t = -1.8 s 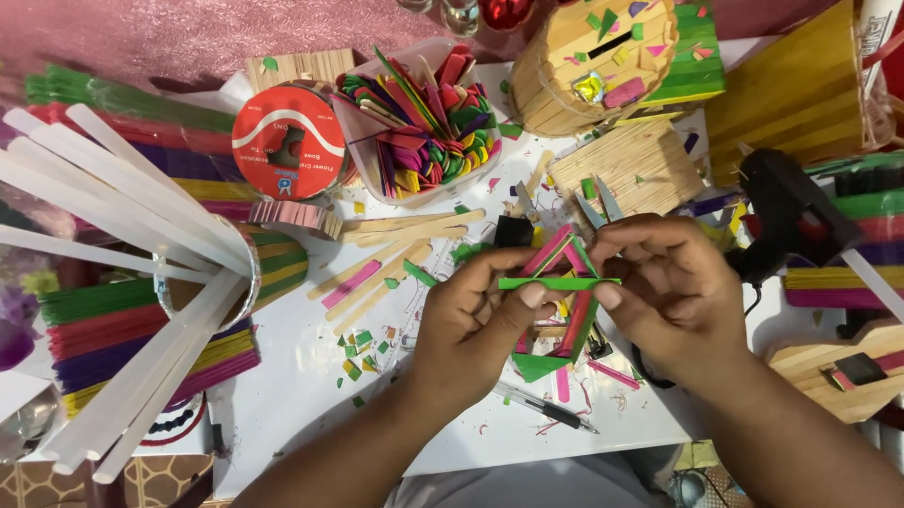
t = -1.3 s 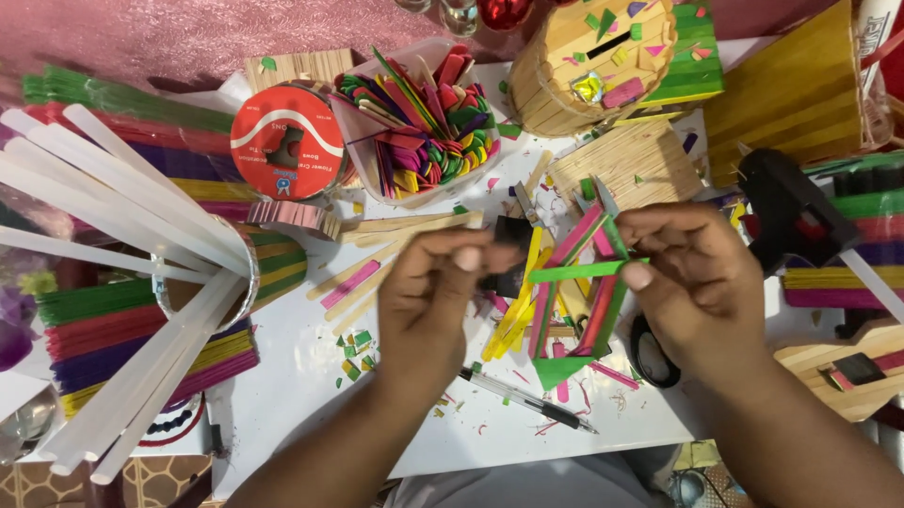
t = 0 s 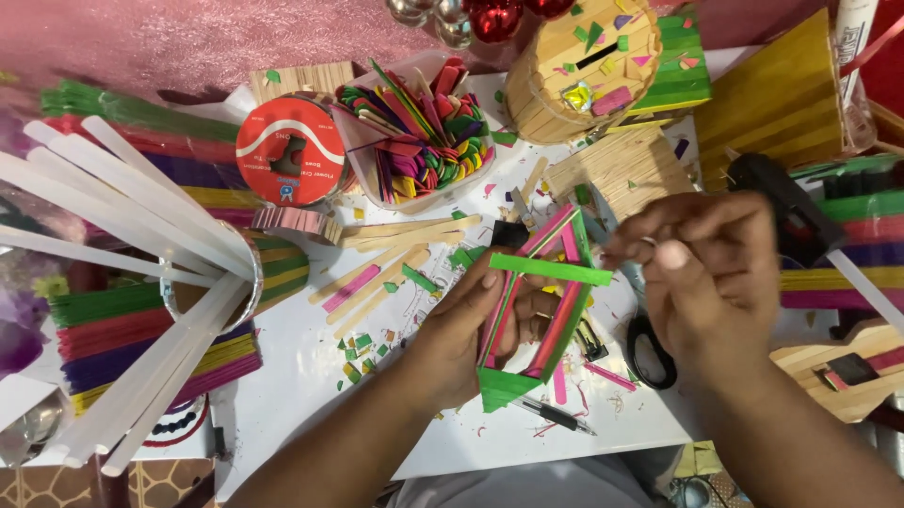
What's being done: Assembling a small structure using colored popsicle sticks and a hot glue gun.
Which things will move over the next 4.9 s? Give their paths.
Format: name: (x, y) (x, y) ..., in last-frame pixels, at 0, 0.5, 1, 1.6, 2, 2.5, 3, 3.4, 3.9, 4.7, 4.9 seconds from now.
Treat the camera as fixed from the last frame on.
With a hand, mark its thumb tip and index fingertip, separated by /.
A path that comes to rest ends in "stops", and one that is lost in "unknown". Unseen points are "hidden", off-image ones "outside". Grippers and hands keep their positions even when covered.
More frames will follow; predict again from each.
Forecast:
green and pink popsicle stick frame: (537, 308) (541, 307) (561, 314) (555, 295) (600, 266) (625, 271) (541, 281) (516, 247) (559, 275) (594, 238) (540, 241)
left hand: (499, 276)/(543, 263) (508, 283)/(548, 267) (558, 334)/(560, 272) (571, 347)/(510, 274) (435, 275)/(445, 271) (519, 314)/(503, 307) (507, 331)/(545, 241) (494, 316)/(537, 222) (515, 324)/(572, 257) (440, 263)/(477, 279) (470, 293)/(473, 264)
right hand: (663, 252)/(691, 236) (651, 281)/(635, 255) (615, 295)/(617, 283) (594, 366)/(581, 280) (650, 291)/(640, 258) (634, 340)/(682, 281) (597, 354)/(592, 331) (690, 304)/(739, 290) (679, 277)/(699, 249) (706, 240)/(733, 211) (656, 260)/(689, 242)

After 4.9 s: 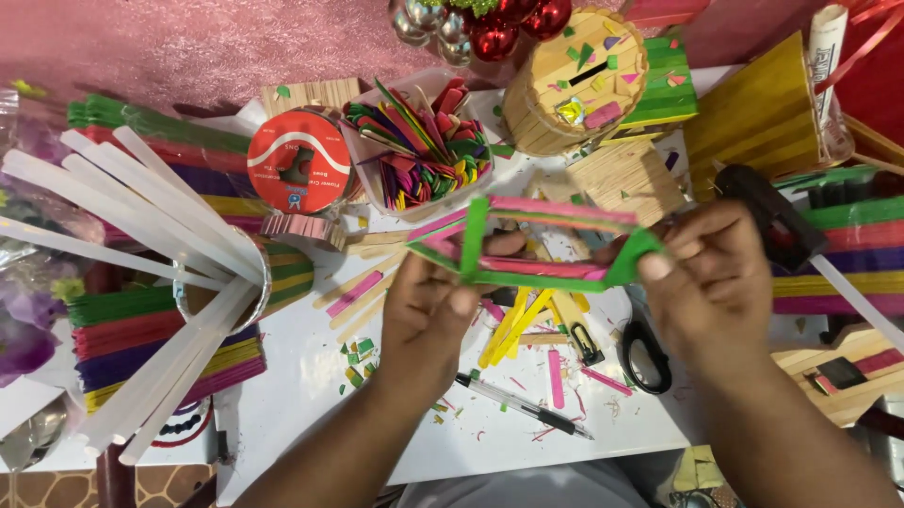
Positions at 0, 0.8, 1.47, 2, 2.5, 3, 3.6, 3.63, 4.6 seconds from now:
green and pink popsicle stick frame: (537, 244) (440, 289) (433, 300) (452, 298) (473, 284) (471, 295) (467, 297) (467, 297) (459, 297)
yellow popsicle stick: hidden hidden hidden (557, 308) (557, 363) (501, 292) (504, 288) stops
left hand: (470, 292)/(474, 266) (435, 283)/(448, 240) (446, 281)/(447, 249) (450, 265)/(447, 222) (459, 255)/(470, 204) (456, 276)/(457, 247) (473, 273)/(467, 234) (473, 272)/(467, 233) (469, 274)/(459, 238)
right hand: (647, 263)/(677, 246) (614, 282)/(632, 276) (586, 308)/(580, 294) (610, 301)/(599, 287) (642, 345)/(619, 337) (557, 349)/(552, 338) (535, 354)/(536, 341) (536, 354)/(536, 343) (537, 350)/(549, 317)

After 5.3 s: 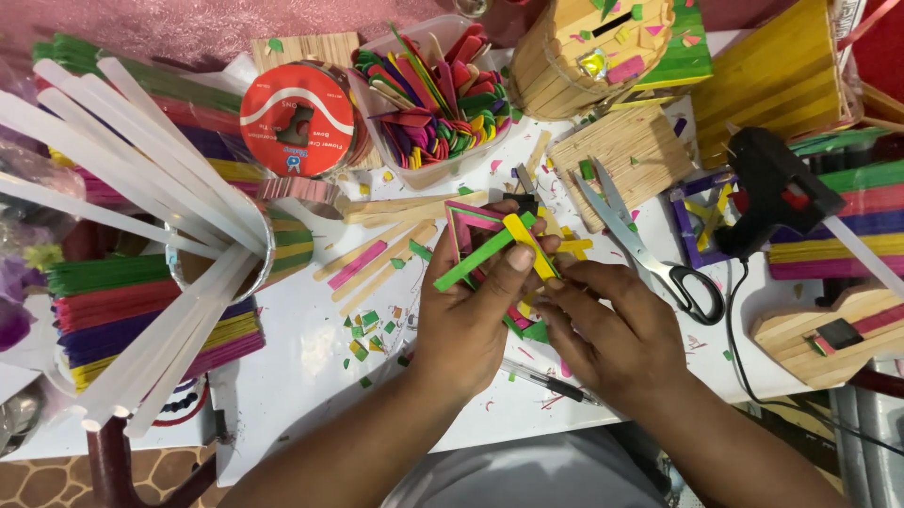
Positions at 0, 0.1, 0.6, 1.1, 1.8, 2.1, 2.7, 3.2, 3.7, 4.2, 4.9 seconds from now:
green and pink popsicle stick frame: (494, 268) (498, 271) (502, 273) (505, 273) (503, 272) (504, 270) (492, 269) (511, 272) (511, 272) (545, 279) (491, 263)
yellow popsicle stick: (533, 250) (535, 251) (540, 254) (544, 259) (543, 260) (543, 261) (623, 252) (540, 259) (537, 245) (575, 239) (532, 250)
left hand: (522, 255)/(511, 213) (525, 257)/(516, 213) (529, 260)/(520, 215) (532, 261)/(523, 219) (530, 259)/(522, 217) (518, 255)/(517, 212) (500, 241)/(491, 207) (518, 248)/(509, 201) (523, 250)/(514, 203) (546, 306)/(552, 229) (429, 266)/(489, 191)
right hand: (545, 306)/(552, 288) (550, 303)/(554, 286) (543, 305)/(555, 279) (555, 300)/(559, 284) (555, 303)/(557, 285) (567, 304)/(567, 284) (637, 294)/(628, 275) (569, 305)/(570, 287) (557, 306)/(553, 285) (596, 301)/(593, 282) (567, 243)/(563, 235)

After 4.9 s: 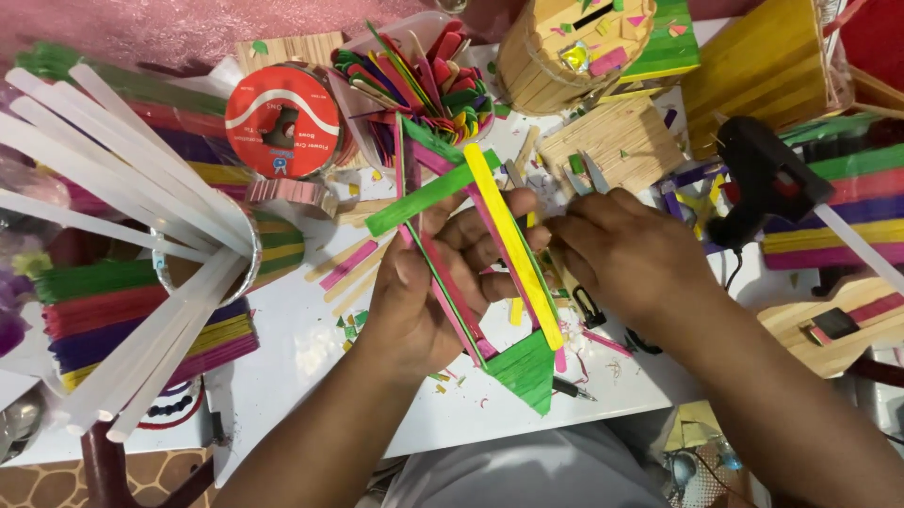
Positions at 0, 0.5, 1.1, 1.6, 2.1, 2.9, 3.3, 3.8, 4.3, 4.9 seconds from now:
green and pink popsicle stick frame: (473, 261) (498, 269) (502, 273) (503, 278) (507, 282) (514, 283) (516, 286) (527, 286) (537, 296) (537, 298)
yellow popsicle stick: (514, 247) (534, 243) (540, 234) (541, 236) (540, 238) (549, 251) (555, 266) (565, 267) (566, 260) (566, 258)
yellow popsicle stick: hidden (649, 211) (530, 243) (528, 247) (531, 252) (541, 268) (554, 264) (565, 266) (575, 272) (569, 249)
left hand: (409, 265)/(472, 189) (460, 297)/(503, 203) (507, 317)/(510, 209) (511, 325)/(504, 220) (509, 332)/(502, 211) (483, 313)/(522, 201) (489, 320)/(533, 223) (504, 322)/(534, 227) (530, 341)/(540, 251) (523, 345)/(540, 243)
right hand: (556, 239)/(553, 231) (673, 272)/(688, 251) (597, 308)/(594, 292) (580, 314)/(584, 289) (589, 303)/(584, 273) (624, 357)/(597, 319) (612, 366)/(593, 318) (604, 364)/(599, 286) (568, 303)/(587, 264) (577, 304)/(587, 273)

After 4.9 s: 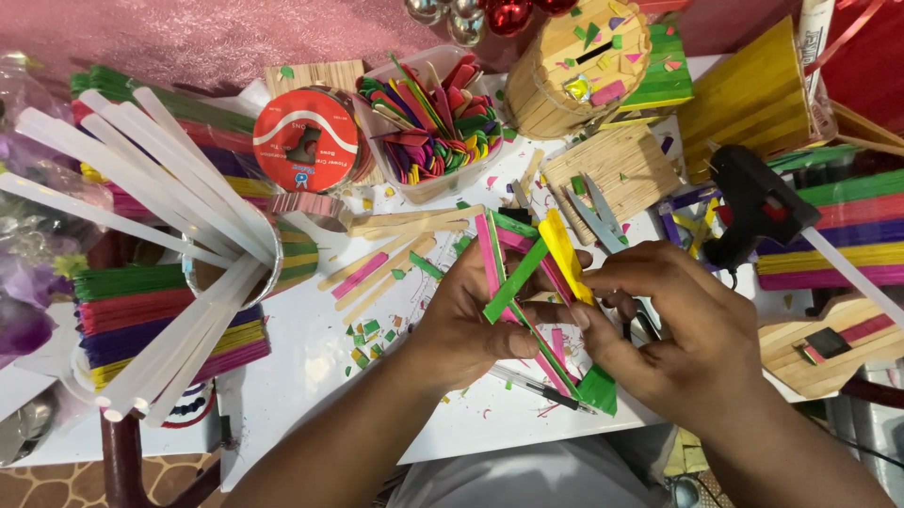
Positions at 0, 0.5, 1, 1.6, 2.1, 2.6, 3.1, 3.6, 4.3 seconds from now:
green and pink popsicle stick frame: (541, 305) (539, 307) (536, 297) (537, 297) (537, 298) (528, 294) (526, 294) (528, 300) (516, 283)
yellow popsicle stick: (571, 261) (571, 265) (566, 260) (566, 259) (577, 242) (549, 266) stops
left hand: (528, 348)/(544, 255) (524, 343)/(537, 252) (520, 335)/(529, 243) (521, 335)/(530, 234) (520, 333)/(533, 233) (523, 336)/(545, 242) (522, 341)/(564, 244) (528, 342)/(538, 239) (493, 310)/(537, 223)
right hand: (578, 312)/(587, 283) (579, 321)/(590, 286) (581, 337)/(582, 273) (600, 324)/(591, 270) (615, 303)/(612, 269) (601, 328)/(598, 306) (586, 345)/(586, 315) (578, 326)/(566, 291) (568, 346)/(568, 299)

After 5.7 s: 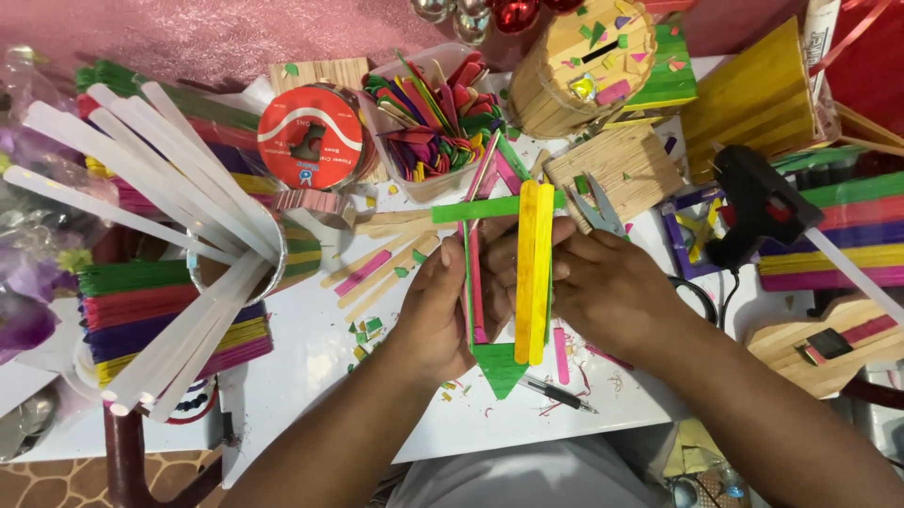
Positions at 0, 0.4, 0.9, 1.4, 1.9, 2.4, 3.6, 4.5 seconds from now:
green and pink popsicle stick frame: (501, 271) (502, 269) (493, 262) (497, 265) (495, 265) (522, 276) stops
yellow popsicle stick: (542, 274) (541, 273) (532, 266) (537, 269) (534, 269) (557, 281) (552, 288) (555, 289)
yellow popsicle stick: (525, 272) (525, 271) (516, 265) (520, 268) (519, 268) (543, 280) (537, 292) (540, 292)
yellow popsicle stick: hidden hidden (555, 289) (565, 278) (575, 266) (669, 235) (524, 287) (526, 276)
left hand: (449, 252)/(536, 213) (452, 249)/(528, 219) (437, 247)/(518, 205) (442, 249)/(524, 209) (443, 249)/(523, 209) (479, 253)/(553, 222) (480, 246)/(547, 219) (525, 267)/(541, 225)
right hand: (548, 279)/(568, 300) (556, 268)/(563, 279) (569, 266)/(568, 269) (558, 273)/(558, 281) (615, 257)/(596, 243) (680, 233)/(704, 129) (543, 212)/(545, 199) (541, 200)/(536, 188)

